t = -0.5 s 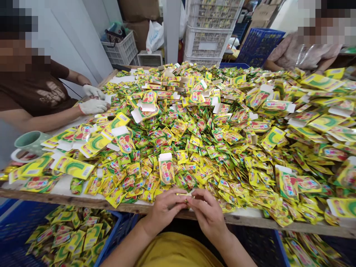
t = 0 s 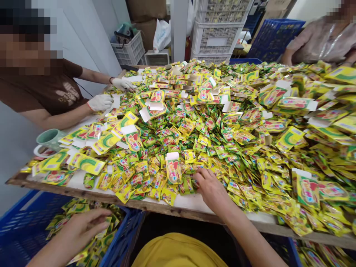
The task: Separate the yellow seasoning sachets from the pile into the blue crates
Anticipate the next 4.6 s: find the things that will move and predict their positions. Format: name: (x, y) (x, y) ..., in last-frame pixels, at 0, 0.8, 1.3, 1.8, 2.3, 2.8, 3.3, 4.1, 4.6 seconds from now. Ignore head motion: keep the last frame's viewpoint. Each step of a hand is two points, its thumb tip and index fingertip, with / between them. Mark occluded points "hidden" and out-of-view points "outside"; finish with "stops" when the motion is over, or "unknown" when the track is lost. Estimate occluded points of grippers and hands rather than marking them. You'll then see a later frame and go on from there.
small yellow seasoning carton: (174, 169) (174, 172) (185, 182) (187, 192) (183, 189) (179, 192) (184, 194) stops
bunch of green-yellow sachets: hidden hidden (202, 161) (194, 179) (185, 182) hidden hidden hidden hidden
left hand: (114, 218)/(116, 212) (174, 174)/(172, 169) (186, 183)/(186, 176) (188, 187)/(189, 184) (189, 192)/(189, 185) (187, 195)/(188, 191) (185, 189)/(188, 183) (184, 182)/(187, 180) (181, 181)/(187, 180)

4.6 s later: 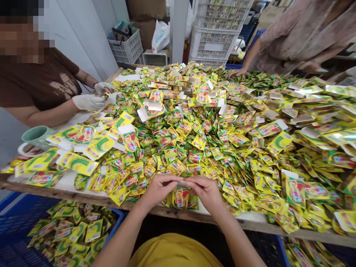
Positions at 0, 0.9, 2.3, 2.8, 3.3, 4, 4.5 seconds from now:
small yellow seasoning carton: (150, 112) (150, 112) (150, 112) (144, 116) (167, 166) (196, 196) (193, 199)
bunch of yellow sachets: hidden hidden (190, 201) (190, 204) (195, 195) (202, 179) (200, 182)
left hand: (178, 182)/(184, 181) (181, 195)/(183, 188) (140, 169)/(143, 167) (145, 117)/(139, 113) (165, 154)/(172, 157) (202, 199)/(197, 184) (200, 200)/(199, 186)
right hand: (187, 182)/(183, 182) (187, 191)/(185, 191) (196, 199)/(188, 193) (196, 212)/(186, 204) unknown

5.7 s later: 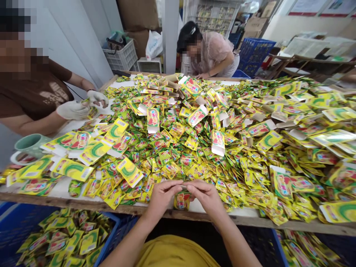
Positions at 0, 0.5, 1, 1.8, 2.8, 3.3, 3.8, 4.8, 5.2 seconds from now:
small yellow seasoning carton: (182, 196) (182, 197) (124, 223) hidden hidden hidden hidden hidden hidden
small yellow seasoning carton: (130, 171) (130, 171) (130, 171) (126, 162) (179, 191) (179, 192) (180, 194) (181, 197) (180, 199)
bunch of yellow sachets: hidden hidden hidden (178, 168) (182, 183) hidden hidden hidden hidden
left hand: (182, 186)/(183, 181) (182, 202)/(186, 195) (125, 215)/(132, 206) (132, 163)/(133, 156) (185, 192)/(183, 188) (183, 194)/(184, 186) (181, 190)/(182, 183) (180, 202)/(186, 193) (179, 206)/(190, 199)
right hand: (187, 188)/(183, 184) (191, 199)/(186, 195) (174, 171)/(167, 166) (176, 169)/(181, 169) (192, 188)/(183, 184) (182, 191)/(180, 192) (185, 189)/(183, 185) (187, 191)/(184, 193) (182, 158)/(177, 152)

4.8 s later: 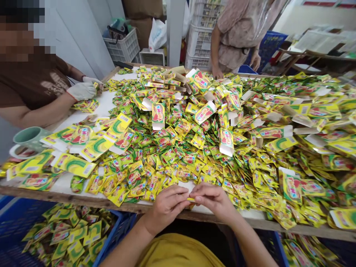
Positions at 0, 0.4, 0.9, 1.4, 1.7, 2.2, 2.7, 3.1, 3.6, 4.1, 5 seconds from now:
small yellow seasoning carton: (189, 200) (187, 201) (148, 225) hidden hidden hidden hidden hidden hidden hidden hidden
small yellow seasoning carton: (226, 141) (226, 141) (226, 141) (226, 141) (228, 141) (202, 178) (190, 189) (182, 196) (183, 194) (181, 195) (184, 201)
bunch of green-yellow sachets: hidden (184, 154) (205, 183) (204, 185) (192, 196) (236, 171) (197, 182) (184, 185) hidden hidden hidden
left hand: (186, 203)/(194, 195) (185, 208)/(197, 201) (149, 219)/(156, 207) (155, 195)/(160, 188) (220, 142)/(240, 145) (203, 186)/(201, 175) (200, 194)/(195, 185) (191, 196)/(188, 189) (180, 187)/(186, 184) (180, 187)/(183, 181) (180, 205)/(188, 193)
right hand: (194, 192)/(191, 195) (187, 157)/(183, 150) (206, 180)/(214, 185) (203, 184)/(205, 187) (194, 196)/(192, 190) (237, 175)/(238, 169) (200, 185)/(197, 187) (189, 185)/(185, 187) (192, 184)/(190, 182) (185, 187)/(184, 184) (194, 162)/(188, 162)

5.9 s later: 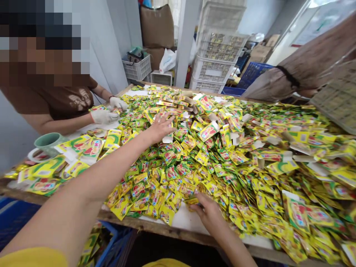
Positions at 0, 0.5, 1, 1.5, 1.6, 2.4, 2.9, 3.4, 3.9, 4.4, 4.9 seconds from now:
small yellow seasoning carton: (168, 132) (194, 192) (195, 209) (191, 211) (197, 207) (196, 213) (197, 215) (176, 221) hidden hidden hidden
bunch of yellow sachets: (192, 201) (208, 184) (197, 198) hidden hidden hidden hidden hidden hidden hidden hidden
bunch of yellow sachets: hidden hidden hidden hidden hidden hidden hidden hidden (190, 174) (189, 177) (196, 206)
left hand: (164, 131)/(174, 130) (195, 196)/(190, 186) (200, 214)/(198, 204) (199, 216)/(196, 207) (198, 213)/(196, 205) (195, 203)/(196, 199) (194, 211)/(197, 201) (177, 211)/(180, 204) (145, 188)/(148, 189) (189, 146)/(186, 146) (210, 142)/(207, 131)
right hand: (193, 203)/(191, 201) (208, 183)/(207, 186) (199, 199)/(197, 201) (195, 214)/(191, 211) (203, 202)/(201, 196) (200, 203)/(199, 200) (202, 208)/(198, 205) (193, 188)/(191, 184) (185, 175)/(187, 173) (187, 177)/(192, 178) (196, 201)/(193, 194)

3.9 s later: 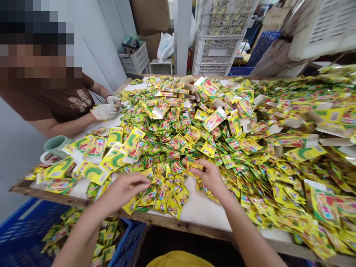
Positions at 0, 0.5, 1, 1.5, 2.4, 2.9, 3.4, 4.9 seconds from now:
small yellow seasoning carton: (215, 119) (215, 119) (218, 119) (181, 154) (174, 200) (197, 202) (196, 204) (193, 203)
bunch of yellow sachets: (195, 168) (195, 172) (204, 200) (205, 202) (207, 203) (216, 201) hidden hidden
left hand: (148, 186)/(151, 186) (193, 138)/(189, 139) (216, 132)/(212, 120) (185, 168)/(186, 149) (172, 205)/(170, 189) (195, 210)/(194, 194) (193, 206)/(191, 196) (200, 216)/(200, 200)
right hand: (190, 170)/(192, 167) (192, 172)/(198, 172) (204, 195)/(200, 188) (206, 205)/(210, 187) (206, 206)/(210, 204) (211, 198)/(212, 191) (212, 203)/(200, 200) (190, 216)/(191, 213)

